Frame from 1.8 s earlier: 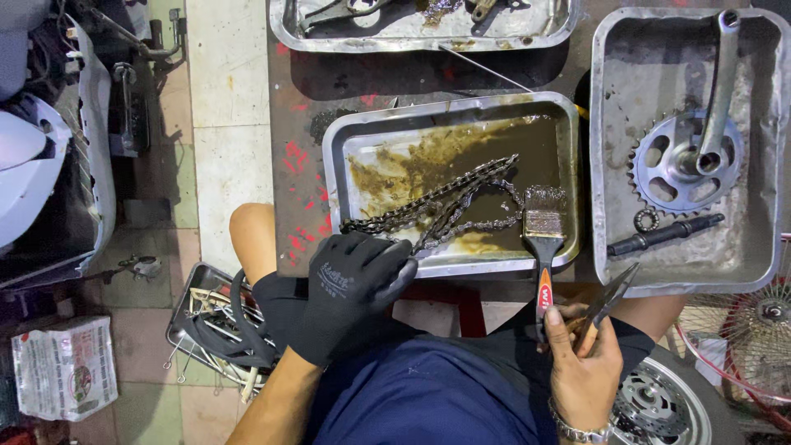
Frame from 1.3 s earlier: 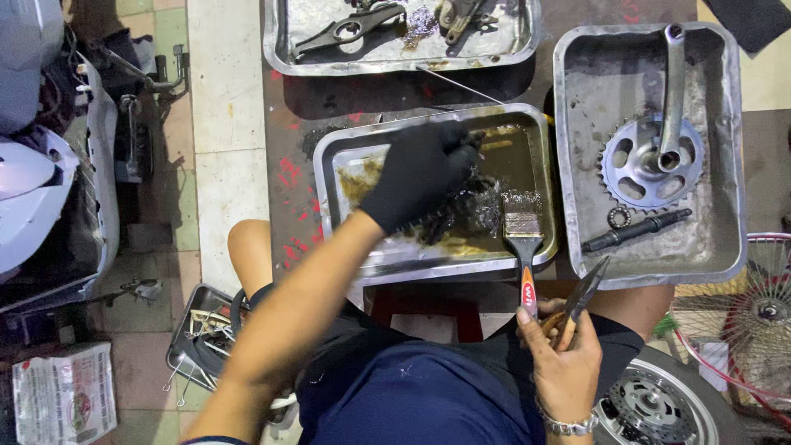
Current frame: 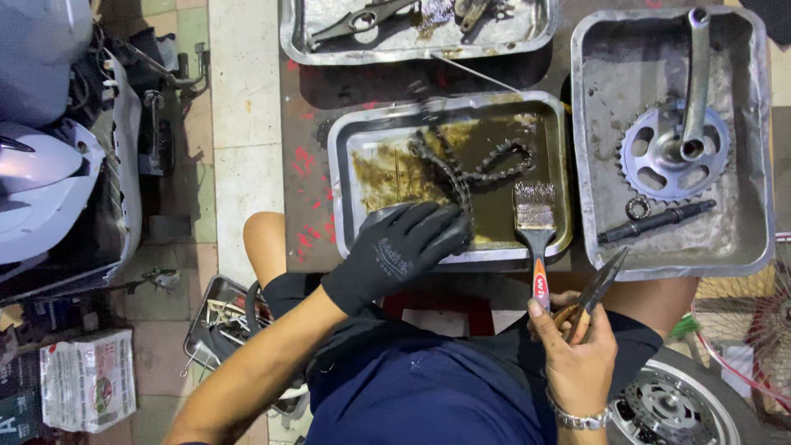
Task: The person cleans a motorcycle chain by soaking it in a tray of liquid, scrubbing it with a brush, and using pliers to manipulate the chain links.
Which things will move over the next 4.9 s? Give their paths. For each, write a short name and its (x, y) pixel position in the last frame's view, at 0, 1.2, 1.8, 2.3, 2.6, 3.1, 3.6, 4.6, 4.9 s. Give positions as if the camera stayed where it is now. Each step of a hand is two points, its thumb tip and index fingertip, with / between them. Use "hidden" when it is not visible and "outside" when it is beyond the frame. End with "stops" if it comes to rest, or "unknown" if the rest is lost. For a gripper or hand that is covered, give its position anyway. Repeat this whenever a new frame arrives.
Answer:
greasy metal roller chain: (460, 173) (452, 162) (452, 164) (450, 165) (427, 171) (419, 169) (450, 168) (435, 205) (435, 206)
left hand: (435, 254)/(465, 227) (382, 226)/(397, 204) (383, 242)/(396, 209) (382, 245)/(396, 210) (341, 237)/(367, 205) (354, 214)/(337, 188) (432, 149)/(426, 137) (371, 222)/(379, 188) (371, 223)/(377, 188)

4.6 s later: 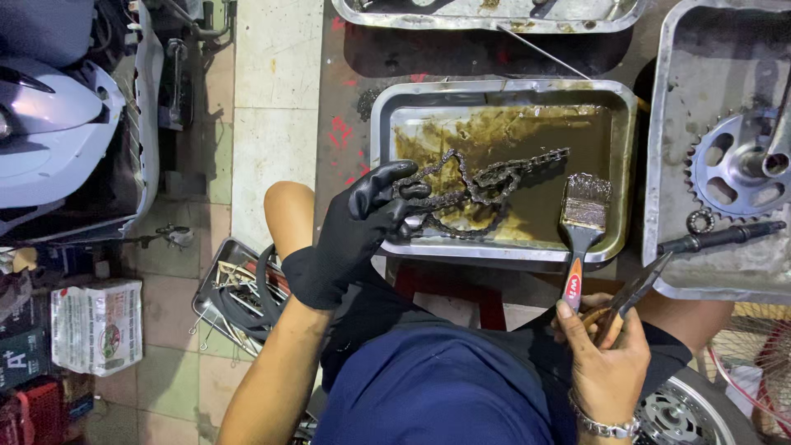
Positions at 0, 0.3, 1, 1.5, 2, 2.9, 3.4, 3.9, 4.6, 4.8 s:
greasy metal roller chain: (472, 192) (472, 192) (475, 192) (499, 185) (486, 193) (499, 195) (516, 193) (521, 205) (528, 203) (527, 204)
orange-handled needle-nose pliers: (625, 299) (623, 298) (626, 294) (619, 296) (614, 294) (537, 280) (520, 281) (513, 289) (517, 298) (517, 298)
left hand: (403, 202)/(412, 167) (403, 204)/(411, 166) (411, 204)/(414, 169) (484, 178)/(471, 168) (491, 168)/(485, 161) (501, 198)/(524, 149) (499, 206)/(510, 194) (502, 235)/(519, 217) (508, 240)/(524, 209) (506, 241)/(523, 214)
right hand: (563, 306)/(582, 304) (561, 306)/(581, 303) (562, 303)/(582, 301) (570, 301)/(582, 300) (568, 299)/(582, 298) (541, 301)/(505, 288) (522, 303)/(494, 291) (515, 312)/(484, 305) (523, 320)/(484, 314) (522, 320)/(484, 316)

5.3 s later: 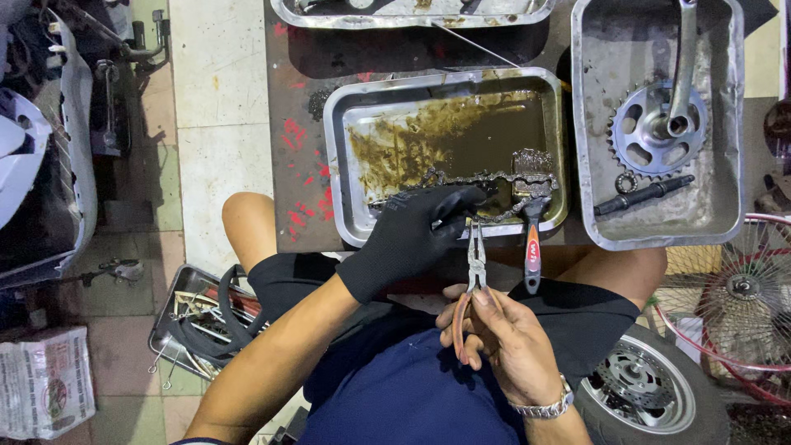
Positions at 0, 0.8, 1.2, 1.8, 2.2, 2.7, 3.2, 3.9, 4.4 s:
orange-handled needle-nose pliers: (477, 272) (475, 266) (475, 256) (476, 254) (478, 253) (477, 254) (480, 248) (486, 253) (494, 252)
left hand: (461, 224)/(478, 193) (461, 217)/(477, 189) (459, 207)/(474, 182) (461, 207)/(474, 176) (463, 208)/(477, 173) (458, 208)/(475, 178) (457, 205)/(472, 176) (457, 207)/(472, 175) (451, 211)/(473, 181)
right hand: (482, 291)/(449, 295) (480, 283)/(451, 288) (479, 273)/(456, 289) (479, 270)/(453, 282) (479, 272)/(457, 279) (476, 272)/(458, 284) (477, 265)/(461, 277) (490, 269)/(474, 283) (499, 268)/(493, 293)

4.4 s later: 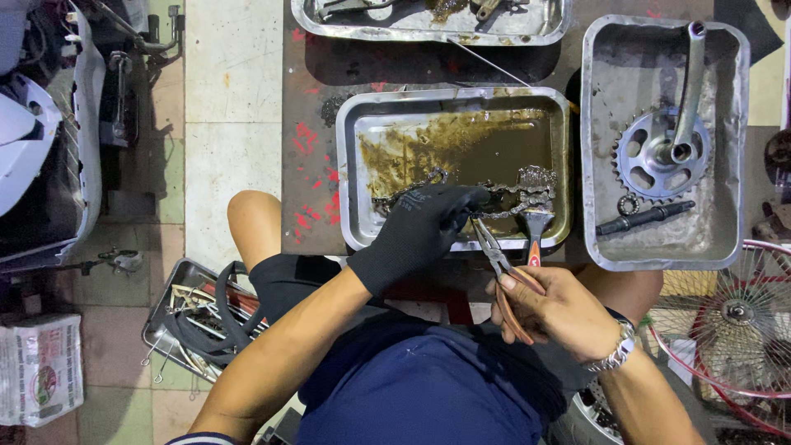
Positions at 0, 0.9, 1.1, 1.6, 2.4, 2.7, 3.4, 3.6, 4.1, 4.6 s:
greasy metal roller chain: (491, 194) (473, 193) (485, 193) (487, 196) (481, 190) (482, 190) (466, 196) (465, 188) (486, 195) (474, 189)
orange-handled needle-nose pliers: (499, 262) (471, 267) (481, 266) (479, 263) (499, 262) (505, 261) (482, 268) (490, 269) (491, 272) (498, 271)
left hand: (459, 220)/(482, 191) (465, 230)/(487, 197) (461, 218)/(486, 189) (468, 212)/(483, 184) (473, 235)/(489, 196) (462, 226)/(489, 198) (473, 234)/(502, 204) (469, 226)/(497, 196) (478, 224)/(493, 205) (479, 224)/(491, 208)
right hand: (504, 278)/(496, 302) (465, 269)/(460, 290) (477, 282)/(462, 292) (483, 280)/(462, 289) (504, 275)/(489, 293) (510, 270)/(498, 293) (473, 276)/(474, 299) (485, 282)/(470, 302) (489, 294)/(465, 302) (501, 291)/(477, 300)

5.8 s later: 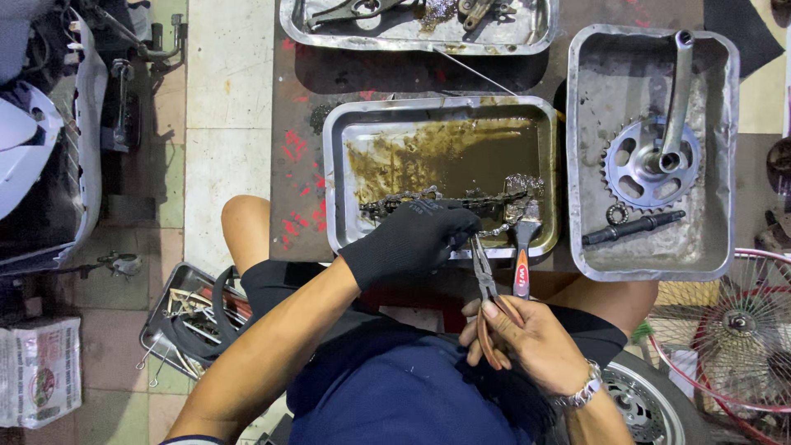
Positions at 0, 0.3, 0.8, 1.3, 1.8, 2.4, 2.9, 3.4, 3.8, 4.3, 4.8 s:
right hand: (489, 304)/(468, 316) (489, 303)/(473, 320) (480, 295)/(473, 317) (484, 295)/(462, 298) (481, 298)/(461, 310) (491, 294)/(472, 310) (493, 290)/(489, 317) (466, 288)/(473, 312) (481, 299)/(462, 309) (487, 296)/(470, 309) (489, 297)/(473, 308)

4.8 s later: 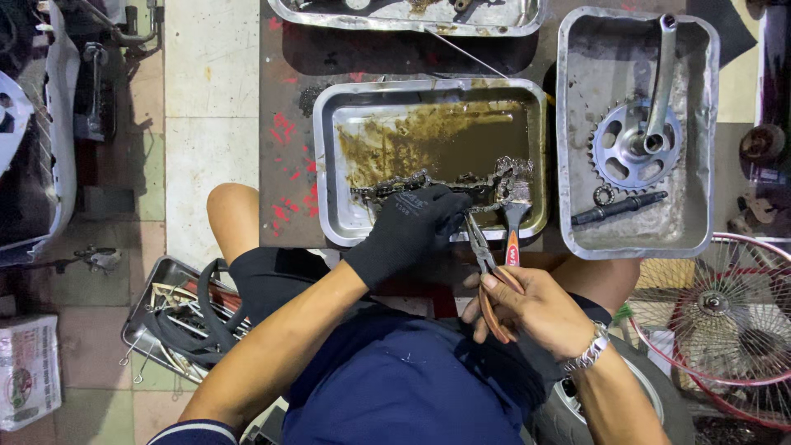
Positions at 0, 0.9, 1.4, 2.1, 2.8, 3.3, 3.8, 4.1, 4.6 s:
orange-handled needle-nose pliers: (484, 258) (485, 256) (474, 255) (477, 257) (493, 252) (483, 269) (478, 272) (472, 272) (477, 263)
left hand: (457, 218)/(464, 200) (450, 228)/(467, 202) (452, 227)/(462, 198) (458, 215)/(462, 198) (454, 231)/(467, 203) (447, 236)/(466, 207) (449, 242)/(466, 209) (450, 239)/(468, 203) (462, 212)/(466, 188)
right hand: (488, 278)/(471, 290) (478, 270)/(478, 299) (471, 268)/(460, 291) (477, 274)/(457, 284) (499, 261)/(484, 287) (472, 289)/(474, 299) (467, 282)/(478, 308) (457, 280)/(470, 306) (473, 269)/(446, 287)

